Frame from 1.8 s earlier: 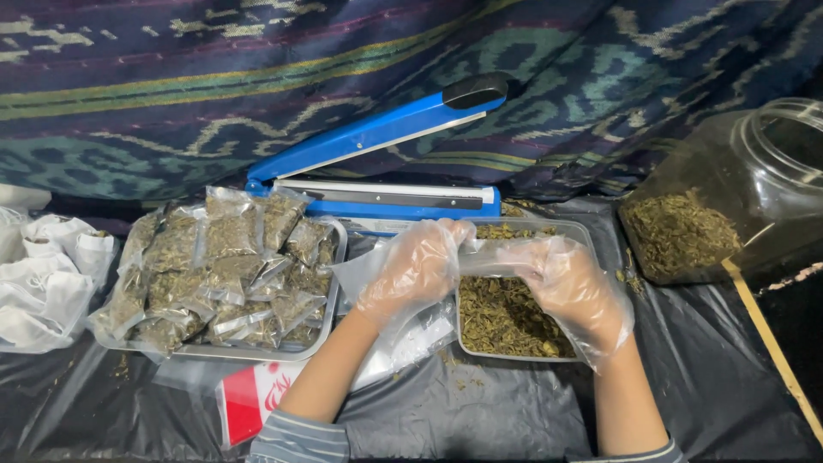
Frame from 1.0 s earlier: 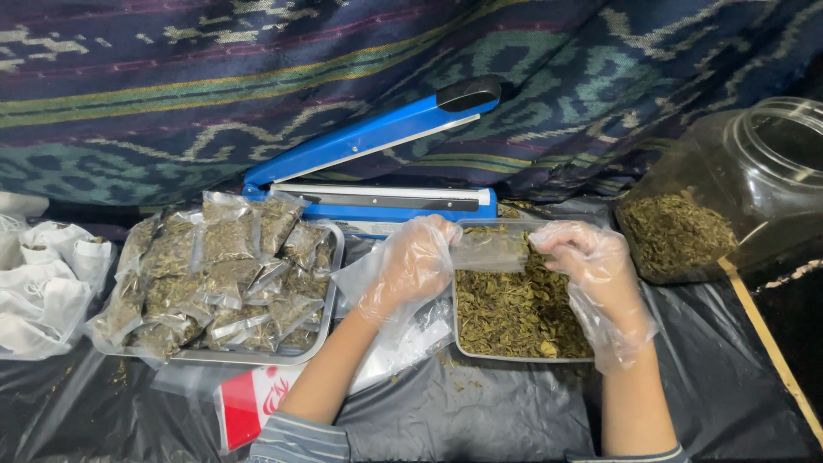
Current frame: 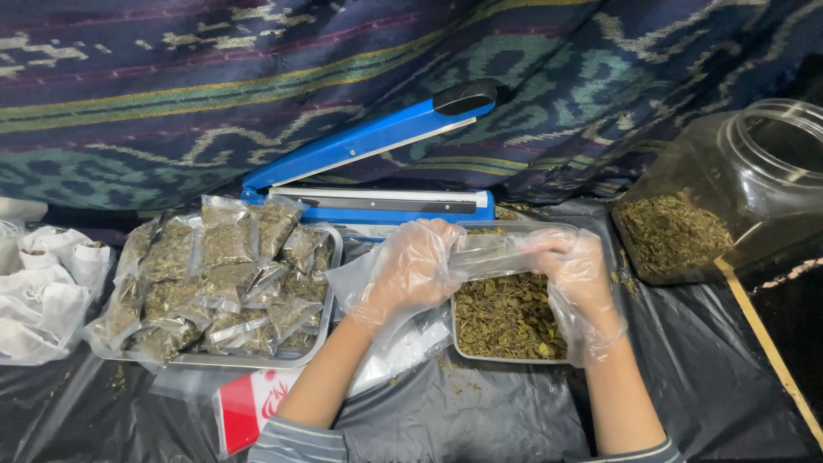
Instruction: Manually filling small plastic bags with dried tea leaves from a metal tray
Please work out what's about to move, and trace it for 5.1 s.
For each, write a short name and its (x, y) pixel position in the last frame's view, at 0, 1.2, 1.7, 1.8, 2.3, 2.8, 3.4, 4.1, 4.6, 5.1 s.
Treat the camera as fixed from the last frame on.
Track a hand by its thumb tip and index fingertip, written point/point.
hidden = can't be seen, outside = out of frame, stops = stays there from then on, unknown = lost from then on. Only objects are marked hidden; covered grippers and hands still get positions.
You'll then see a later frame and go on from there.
small clear plastic bag: (486, 257) (499, 265) (503, 258) stops
left hand: (462, 271)/(451, 256) (465, 277)/(486, 246) (447, 268)/(452, 263) (447, 270)/(450, 264) (453, 274)/(455, 269) (463, 275)/(460, 272) (465, 271)/(462, 271) (474, 266)/(461, 268) (469, 279)/(460, 271) (457, 282)/(458, 280)
right hand: (524, 263)/(516, 252) (518, 273)/(524, 267) (550, 252)/(556, 249) (527, 261)/(525, 264) (484, 343)/(473, 317) (510, 299)/(507, 289) (546, 250)/(562, 231) (537, 256)/(538, 236) (554, 239)/(560, 228) (501, 332)/(488, 319)

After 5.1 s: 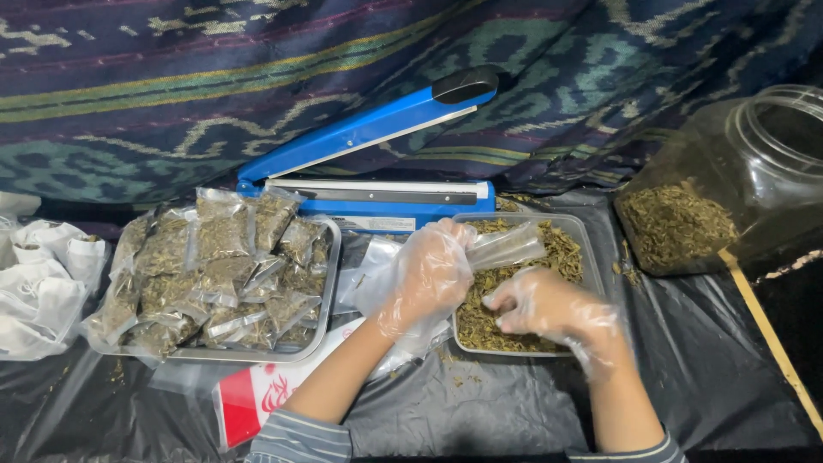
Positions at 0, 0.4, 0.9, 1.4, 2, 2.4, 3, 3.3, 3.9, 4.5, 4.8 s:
left hand: (457, 275)/(458, 272) (462, 272)/(461, 266) (473, 263)/(461, 254) (462, 279)/(459, 270) (467, 274)/(461, 262) (470, 278)/(467, 265) (465, 278)/(461, 267) (459, 274)/(457, 264) (467, 278)/(464, 250) stops
right hand: (502, 327)/(488, 313) (484, 344)/(473, 315) (521, 293)/(508, 286) (539, 248)/(551, 223) (548, 249)/(545, 225) (533, 245)/(546, 224) (549, 242)/(541, 226) (567, 231)/(566, 217) (475, 350)/(476, 316) (477, 343)/(492, 323) (509, 293)/(504, 285)

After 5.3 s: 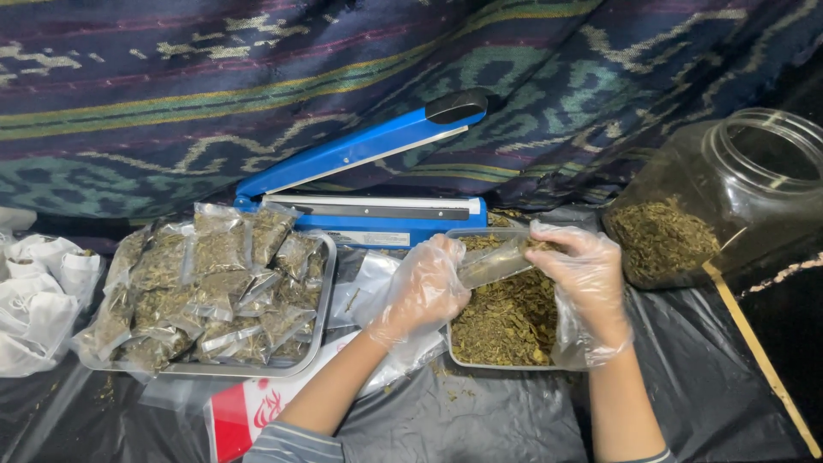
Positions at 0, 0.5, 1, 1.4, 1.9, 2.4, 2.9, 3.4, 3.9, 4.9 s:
left hand: (461, 286)/(459, 272) (461, 285)/(455, 269) (463, 288)/(456, 270) (467, 287)/(454, 273) (462, 291)/(451, 267) (461, 291)/(453, 269) (466, 296)/(456, 267) (468, 295)/(455, 268) (464, 296)/(457, 269) (458, 277)/(472, 240)
right hand: (518, 256)/(533, 235) (532, 252)/(531, 239) (562, 252)/(552, 233) (492, 333)/(481, 311) (486, 344)/(488, 331) (530, 265)/(542, 242) (519, 260)/(532, 239) (532, 257)/(526, 249) (529, 255)/(532, 243) (555, 288)/(541, 258)

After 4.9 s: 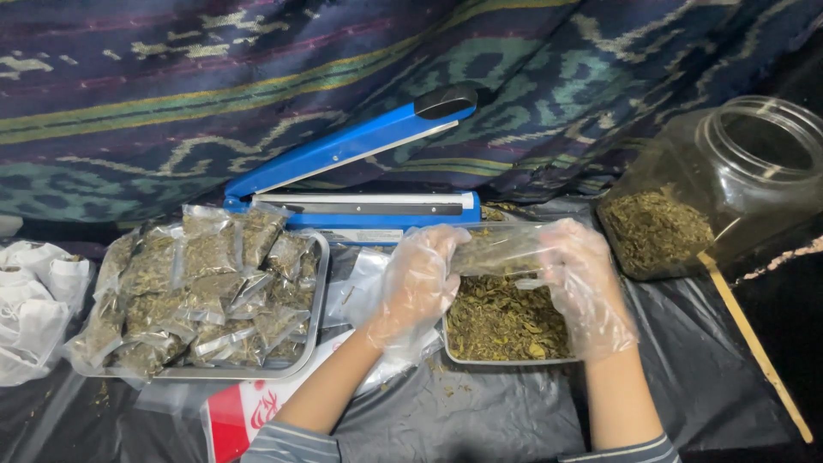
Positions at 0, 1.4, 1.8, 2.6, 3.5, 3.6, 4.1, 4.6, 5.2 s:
small clear plastic bag: (495, 251) (497, 248) (497, 242) (506, 229) (495, 244) (502, 244) (496, 245) (515, 257) (495, 265)
left hand: (452, 274)/(465, 236) (507, 295)/(485, 256) (485, 288)/(483, 254) (488, 292)/(486, 269) (506, 283)/(482, 238) (510, 287)/(487, 238) (497, 295)/(479, 243) (488, 273)/(488, 266) (471, 254)/(476, 250)
right hand: (549, 284)/(535, 253) (514, 209)/(530, 198) (525, 196)/(545, 184) (521, 207)/(527, 179) (491, 218)/(502, 226) (503, 202)/(511, 215) (509, 202)/(518, 221) (520, 211)/(531, 219) (510, 231)/(511, 240)

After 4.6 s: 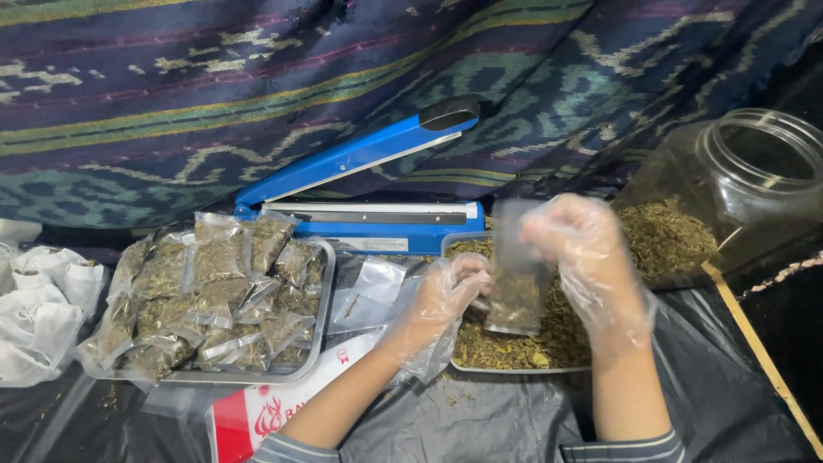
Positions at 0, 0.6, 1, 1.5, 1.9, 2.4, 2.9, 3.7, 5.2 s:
small clear plastic bag: (517, 268) (496, 275) (493, 272) (490, 242) (486, 244) (474, 276) (451, 281) (466, 293) (467, 290)
left hand: (490, 284)/(490, 277) (473, 264)/(477, 260) (474, 264)/(477, 255) (474, 298)/(462, 226) (417, 242)/(416, 241) (429, 273)/(434, 286) (447, 278)/(439, 298) (449, 283)/(440, 303) (459, 315)/(451, 289)
right hand: (521, 222)/(533, 231) (511, 242)/(512, 251) (509, 250)/(510, 253) (523, 221)/(521, 227) (544, 239)/(538, 233) (522, 277)/(521, 258) (512, 302)/(508, 277) stops

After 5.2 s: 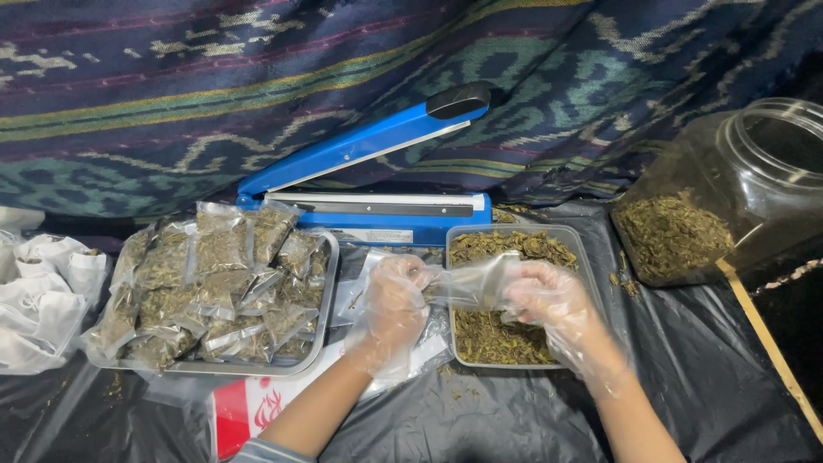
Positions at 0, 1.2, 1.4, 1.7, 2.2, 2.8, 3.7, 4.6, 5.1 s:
small clear plastic bag: (471, 283) (494, 287) (495, 290) (496, 295) (495, 296) (496, 297) (496, 299) stops
left hand: (463, 308)/(455, 282) (497, 307)/(489, 283) (489, 302)/(484, 296) (493, 312)/(492, 282) (496, 325)/(505, 261) (494, 328)/(500, 265) (495, 329)/(499, 263) (498, 327)/(498, 276) (493, 327)/(496, 296)
right hand: (514, 293)/(512, 274) (504, 302)/(527, 302) (528, 275)/(530, 287) (529, 278)/(527, 282) (526, 278)/(523, 277) (527, 274)/(529, 272) (519, 278)/(529, 268) (516, 275)/(527, 262) (515, 289)/(512, 288)

